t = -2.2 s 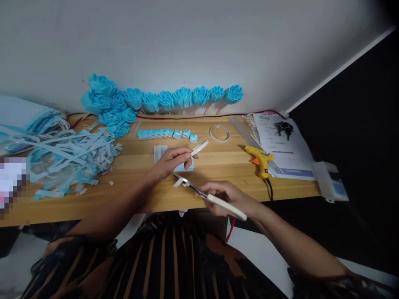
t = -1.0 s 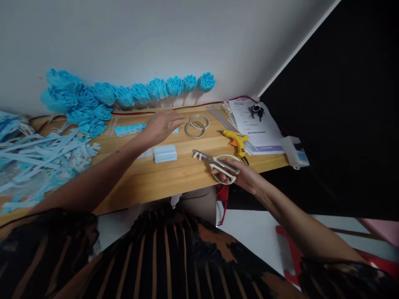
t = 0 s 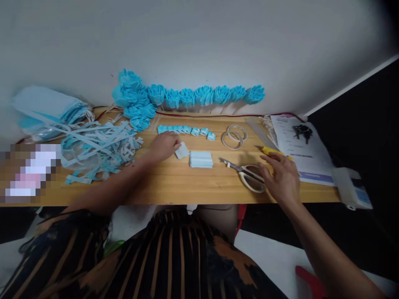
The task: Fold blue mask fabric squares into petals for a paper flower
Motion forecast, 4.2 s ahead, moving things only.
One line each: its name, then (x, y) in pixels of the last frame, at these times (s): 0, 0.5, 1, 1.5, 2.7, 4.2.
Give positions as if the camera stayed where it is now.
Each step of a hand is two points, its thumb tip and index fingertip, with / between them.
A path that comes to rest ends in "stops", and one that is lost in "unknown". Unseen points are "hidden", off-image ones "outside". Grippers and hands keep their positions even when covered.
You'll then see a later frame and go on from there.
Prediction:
blue and white mask fabric square: (181, 150) (200, 148) (200, 135) (202, 139) (196, 133) (200, 131)
left hand: (180, 144)/(178, 146) (198, 141)/(198, 142) (191, 151)/(197, 147) (194, 133)/(196, 133) (197, 131)/(200, 133) (199, 135)/(198, 132)
right hand: (258, 164)/(257, 158) (199, 141)/(203, 142) (204, 130)/(205, 132) (207, 132)/(204, 133) (203, 136)/(204, 137) (200, 138)/(200, 125)

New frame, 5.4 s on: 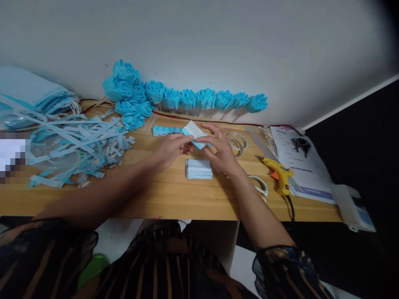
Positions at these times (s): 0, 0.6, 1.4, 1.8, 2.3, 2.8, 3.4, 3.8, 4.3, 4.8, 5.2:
blue and white mask fabric square: (196, 135) (195, 133) (199, 135) (201, 137) (202, 140) (200, 145) (199, 146) (201, 146) (198, 147) stops
left hand: (195, 136)/(192, 143) (197, 139)/(193, 148) (199, 141)/(195, 148) (197, 140)/(193, 145) (198, 142)/(194, 149) (199, 143)/(194, 152) (197, 141)/(192, 149) (198, 144)/(194, 153) (196, 142)/(193, 151) (199, 141)/(193, 151) (196, 140)/(194, 147)
right hand: (203, 147)/(193, 142) (200, 141)/(202, 142) (201, 140)/(201, 140) (198, 144)/(200, 143) (202, 139)/(202, 139) (202, 139)/(204, 138) (205, 143)/(202, 140) (203, 138)/(201, 139) (203, 143)/(201, 142) (204, 146)/(199, 145) (203, 148)/(197, 144)

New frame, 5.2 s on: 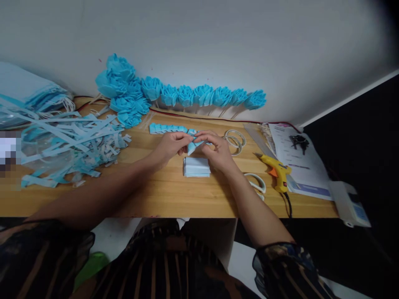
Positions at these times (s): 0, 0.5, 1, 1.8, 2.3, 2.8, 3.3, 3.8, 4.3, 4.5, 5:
blue and white mask fabric square: (194, 145) (198, 141) (198, 137) (196, 134) (198, 138) (201, 136) (198, 137) (200, 142) (196, 137) (195, 136) (194, 135)
right hand: (201, 145)/(195, 141) (193, 144)/(194, 131) (199, 139)/(199, 133) (200, 138)/(201, 140) (200, 136)/(197, 134) (202, 135)/(202, 139) (198, 137)/(199, 141) (206, 131)/(202, 141) (197, 139)/(199, 143) (204, 133)/(200, 135) (199, 144)/(196, 141)

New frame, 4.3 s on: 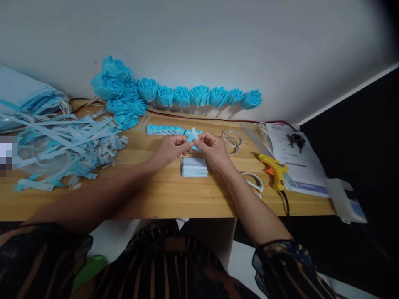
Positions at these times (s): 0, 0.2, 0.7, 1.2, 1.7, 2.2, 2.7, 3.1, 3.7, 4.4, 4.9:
right hand: (194, 139)/(196, 144) (201, 133)/(197, 136) (196, 145)/(193, 141) (193, 144)/(193, 142) (193, 144)/(194, 145) (193, 144)/(193, 132) (193, 143)/(191, 137) (192, 142)/(195, 143) (193, 142)/(195, 142) (199, 142)/(192, 144) (198, 139)/(192, 142)

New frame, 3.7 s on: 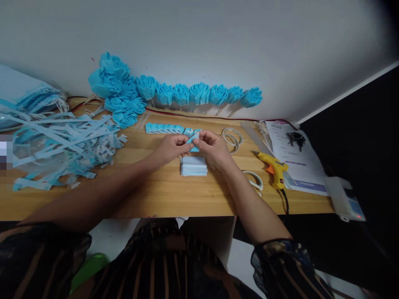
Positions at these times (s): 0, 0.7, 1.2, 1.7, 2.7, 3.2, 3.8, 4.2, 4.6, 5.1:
blue and white mask fabric square: (193, 141) (193, 144) (191, 142) (192, 142) (192, 144) (192, 142) (196, 134) (193, 134) (189, 135) (188, 143)
left hand: (194, 146)/(186, 151) (195, 144)/(188, 148) (193, 142)/(188, 146) (194, 143)/(188, 148) (193, 144)/(190, 148) (194, 142)/(188, 145) (191, 135)/(188, 142) (191, 138)/(185, 140) (193, 140)/(188, 140) (193, 147)/(189, 148)
right hand: (192, 140)/(195, 141) (199, 140)/(191, 142) (198, 137)/(191, 140) (194, 138)/(192, 134) (193, 139)/(190, 132) (193, 140)/(190, 131) (199, 132)/(197, 124) (195, 136)/(193, 126) (190, 139)/(189, 129) (192, 139)/(189, 132)

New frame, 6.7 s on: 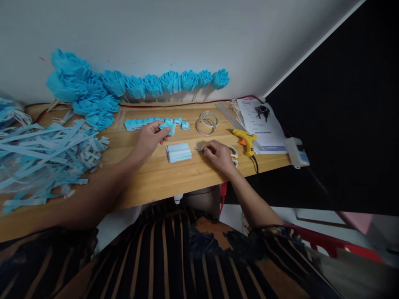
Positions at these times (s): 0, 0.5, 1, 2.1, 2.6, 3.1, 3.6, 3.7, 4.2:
blue and white mask fabric square: (168, 128) (172, 133) (172, 133) (170, 133) (173, 131) (173, 132) (174, 128) (174, 128) (177, 131)
small white tape piece: (203, 148) (195, 134) (176, 131) (174, 132) (175, 132) (175, 132) (177, 132) (176, 133) (175, 135)
left hand: (170, 129)/(167, 132) (175, 133)/(172, 135) (177, 132)/(173, 137) (175, 131)/(172, 136) (176, 131)/(173, 135) (176, 131)/(172, 136) (177, 132)/(173, 136) (177, 133)/(172, 137) (174, 131)/(172, 136)
right hand: (204, 148)/(203, 150) (199, 134)/(196, 137) (183, 131)/(176, 130) (179, 136)/(171, 133) (178, 131)/(173, 124) (174, 135)/(170, 126) (176, 132)/(174, 123) (177, 132)/(174, 125) (179, 135)/(175, 126)

